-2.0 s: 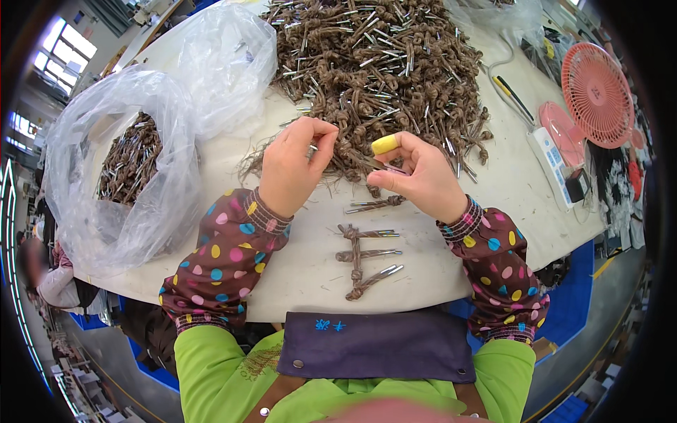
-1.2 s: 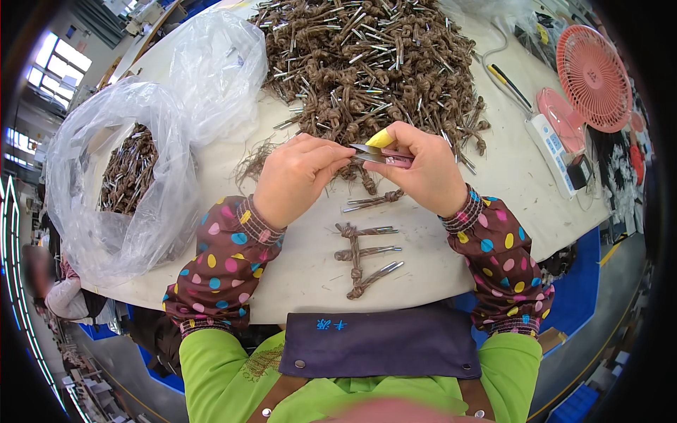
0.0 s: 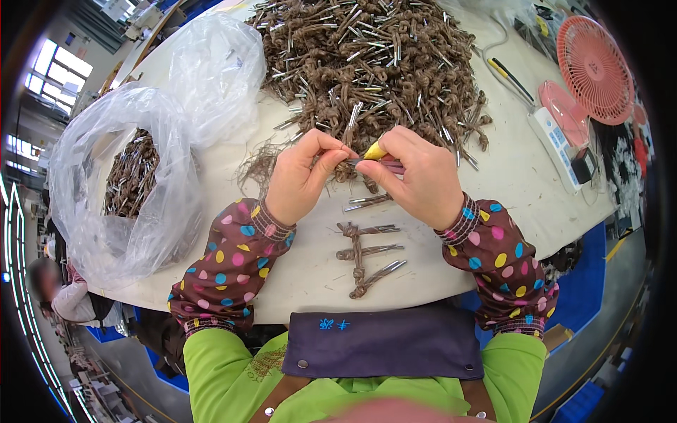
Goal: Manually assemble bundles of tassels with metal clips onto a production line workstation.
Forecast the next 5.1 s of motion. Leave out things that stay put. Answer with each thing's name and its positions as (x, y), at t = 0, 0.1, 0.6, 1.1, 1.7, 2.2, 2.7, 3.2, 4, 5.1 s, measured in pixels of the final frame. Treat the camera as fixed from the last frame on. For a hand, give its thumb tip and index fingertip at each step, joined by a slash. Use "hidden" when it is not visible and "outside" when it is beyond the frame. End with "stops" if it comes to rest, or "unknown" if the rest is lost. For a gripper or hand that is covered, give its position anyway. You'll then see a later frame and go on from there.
pink-handled thread snips: (379, 164) (380, 164) (395, 133) (405, 136) (394, 150) (406, 131) (404, 134) (401, 136) (386, 168) (390, 169)
brown knotted tassel with metal tips: (350, 135) (351, 136) (361, 151) (380, 158) (371, 169) (378, 157) (378, 160) (374, 163) (353, 149) (357, 156)
left hand: (340, 151)/(340, 150) (337, 153)/(341, 152) (350, 160)/(347, 160) (337, 145)/(340, 134) (366, 174)/(364, 164) (326, 135)/(330, 135) (354, 171)/(373, 162) (358, 177)/(363, 174) (346, 162)/(348, 159) (349, 168)/(350, 165)
right hand: (364, 167)/(382, 157) (364, 168)/(382, 159) (368, 144)/(373, 130) (378, 153)/(379, 140) (367, 158)/(378, 141) (379, 144)/(382, 134) (380, 148)/(381, 138) (377, 153)/(371, 134) (374, 174)/(388, 162) (376, 172)/(390, 159)

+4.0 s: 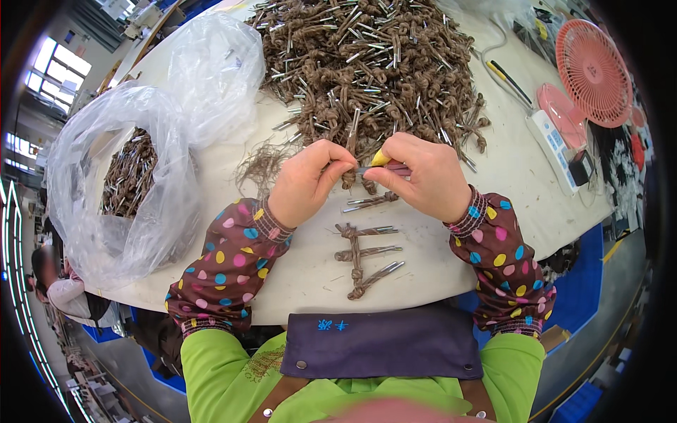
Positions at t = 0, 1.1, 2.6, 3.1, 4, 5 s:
pink-handled thread snips: (385, 169) (389, 170) (385, 161) (377, 171) (370, 169) (371, 171)
brown knotted tassel with metal tips: (351, 150) (356, 158) (365, 171) (353, 173) stops
left hand: (344, 163)/(346, 160) (347, 169)/(348, 166) (344, 174)/(357, 164) stops
right hand: (372, 175)/(386, 163) (375, 174)/(389, 161) (375, 169)/(392, 148) (373, 182)/(387, 163) stops

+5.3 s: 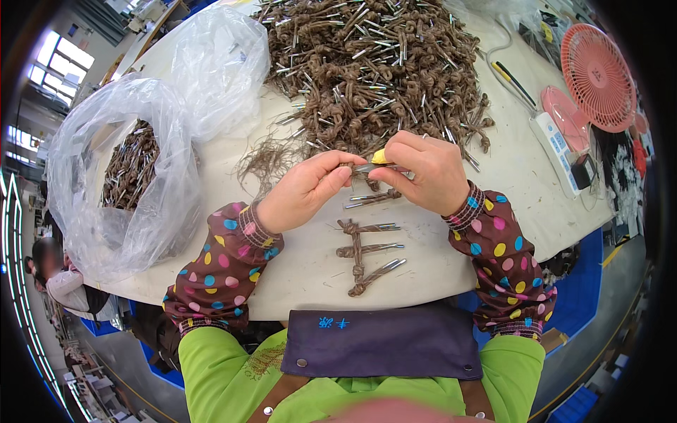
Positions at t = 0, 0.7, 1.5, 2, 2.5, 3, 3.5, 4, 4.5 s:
pink-handled thread snips: (376, 167) (396, 148) (392, 162) (373, 171) (378, 155) (371, 157) (403, 144) (387, 157) (425, 133)
brown knotted tassel with metal tips: (353, 168) (364, 164) (364, 155) (357, 157) (359, 153) (353, 158) (369, 148) (364, 135) (370, 138)
left hand: (347, 170)/(361, 164) (347, 170)/(360, 157) (344, 158)/(355, 147) (348, 163)/(358, 149) (344, 158)/(358, 145) (348, 162)/(363, 150) (349, 163)/(359, 144) stops
right hand: (374, 175)/(389, 165) (377, 161)/(384, 137) (391, 171)/(384, 132) (375, 167)/(364, 130) (377, 167)/(390, 143) (377, 167)/(389, 154) (381, 153)/(395, 127) (366, 155)/(375, 130) (403, 128)/(418, 101)

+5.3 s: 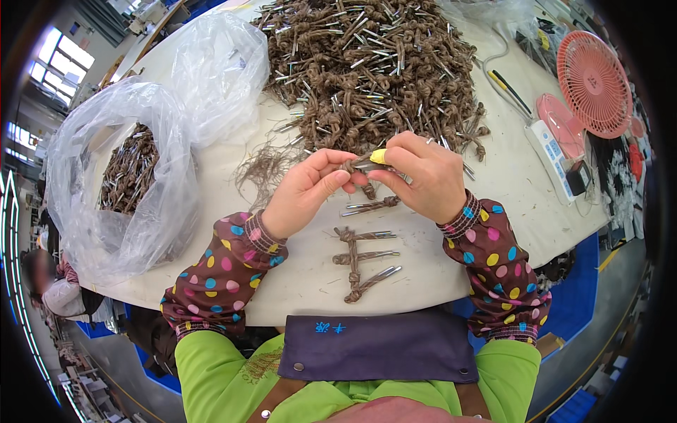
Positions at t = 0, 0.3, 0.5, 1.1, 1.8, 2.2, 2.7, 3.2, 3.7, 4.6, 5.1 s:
pink-handled thread snips: (373, 165) (375, 166) (375, 166) (379, 167) (405, 171) (399, 213) (409, 153) (393, 158) (389, 166) (364, 165) (383, 168)
brown knotted tassel with metal tips: (360, 162) (359, 162) (359, 163) (356, 169) (370, 168) (372, 214) (369, 239) stops
brown knotted tassel with metal tips: (368, 189) (368, 189) (368, 189) (368, 189) (368, 189) (368, 189) (361, 160) (356, 155) (349, 160) (344, 172) (348, 159)
brown knotted tassel with metal tips: (371, 206) (371, 206) (371, 206) (371, 206) (371, 206) (371, 220) (360, 237) stops
left hand: (345, 171)/(357, 158) (344, 172)/(357, 158) (345, 172)/(358, 158) (350, 181)/(357, 162) (333, 173)/(341, 159) (345, 193)/(357, 183) (339, 169)/(346, 153) (334, 160)/(332, 132) (329, 158)/(334, 149) (337, 167)/(338, 161) (324, 147)/(331, 150)
right hand: (375, 174)/(386, 160) (375, 171)/(388, 160) (375, 171)/(390, 161) (367, 173)/(377, 137) (388, 175)/(393, 155) (395, 217)/(390, 202) (385, 162)/(383, 137) (378, 167)/(380, 154) (370, 172)/(370, 166) (365, 173)/(383, 165) (363, 174)/(369, 156)

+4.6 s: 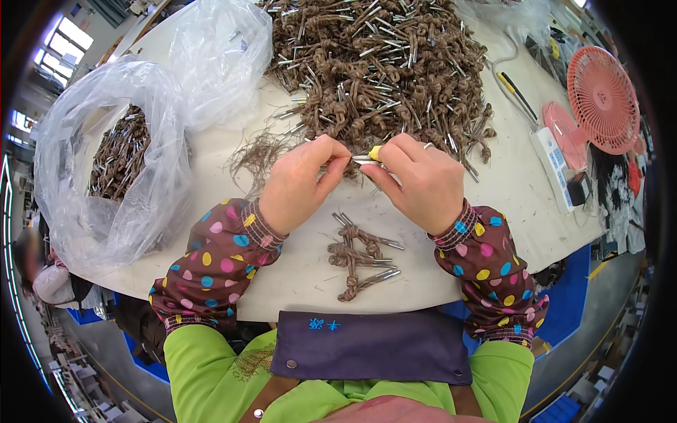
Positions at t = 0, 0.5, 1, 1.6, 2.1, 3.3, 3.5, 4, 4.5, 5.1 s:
pink-handled thread snips: (369, 160) (388, 164) (383, 157) (401, 148) (392, 158) (367, 178) (406, 156) (398, 171) (393, 167) (400, 164)
brown knotted tassel with metal tips: (350, 167) (355, 153) (353, 162) (361, 150) (355, 165) (366, 188) (356, 167) (360, 166) (358, 172) (338, 169)
left hand: (340, 159)/(342, 153) (328, 138)/(335, 142) (339, 159)/(349, 144) (323, 143)/(328, 120) (332, 158)/(341, 151) (350, 176)/(348, 168) (334, 153)/(332, 147) (339, 176)/(356, 148) (345, 176)/(351, 165) (338, 168)/(339, 154)
right hand: (370, 168)/(389, 161) (368, 169)/(374, 150) (370, 164)/(371, 170) (384, 149)/(391, 167) (375, 166)/(386, 181) (372, 184)/(389, 172) (377, 170)/(388, 151) (379, 178)/(386, 167) (371, 178)/(373, 168) (379, 175)/(381, 166)

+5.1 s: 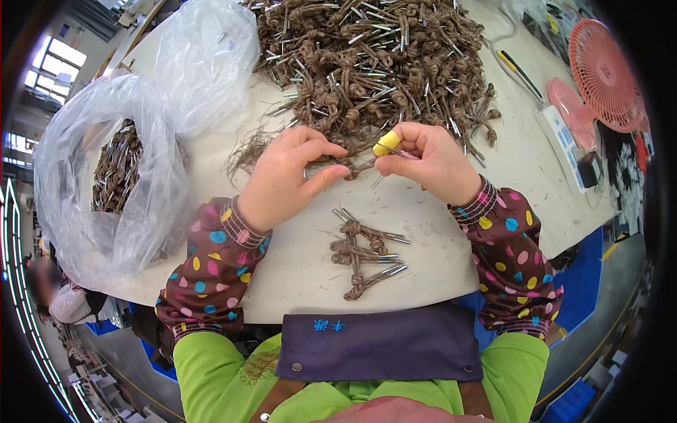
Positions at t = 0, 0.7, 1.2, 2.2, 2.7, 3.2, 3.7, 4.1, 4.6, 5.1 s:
pink-handled thread snips: (399, 152) (397, 152) (398, 157) (378, 172) (385, 142) (397, 141) (397, 144) (399, 137) (404, 147) (378, 172)
brown knotted tassel with metal tips: (332, 164) (344, 179) (347, 188) (350, 152) (361, 164) (370, 168) (363, 157) (361, 165) (343, 147) (348, 152)
left hand: (334, 162)/(333, 147) (340, 168)/(341, 167) (348, 173)/(354, 180) (343, 161)/(344, 162) (355, 177)/(353, 175) (356, 179)/(361, 176) (351, 171)/(353, 165) (348, 166)/(349, 165) (337, 153)/(339, 154) (345, 161)/(342, 160)
right hand: (377, 166)/(379, 156) (378, 164)/(375, 153) (372, 166)/(380, 122) (366, 176)/(383, 165) (363, 156)/(368, 144) (373, 153)/(373, 140) (367, 150)/(372, 133) (374, 146)/(369, 131) (379, 150)/(391, 140) (362, 175)/(382, 169)

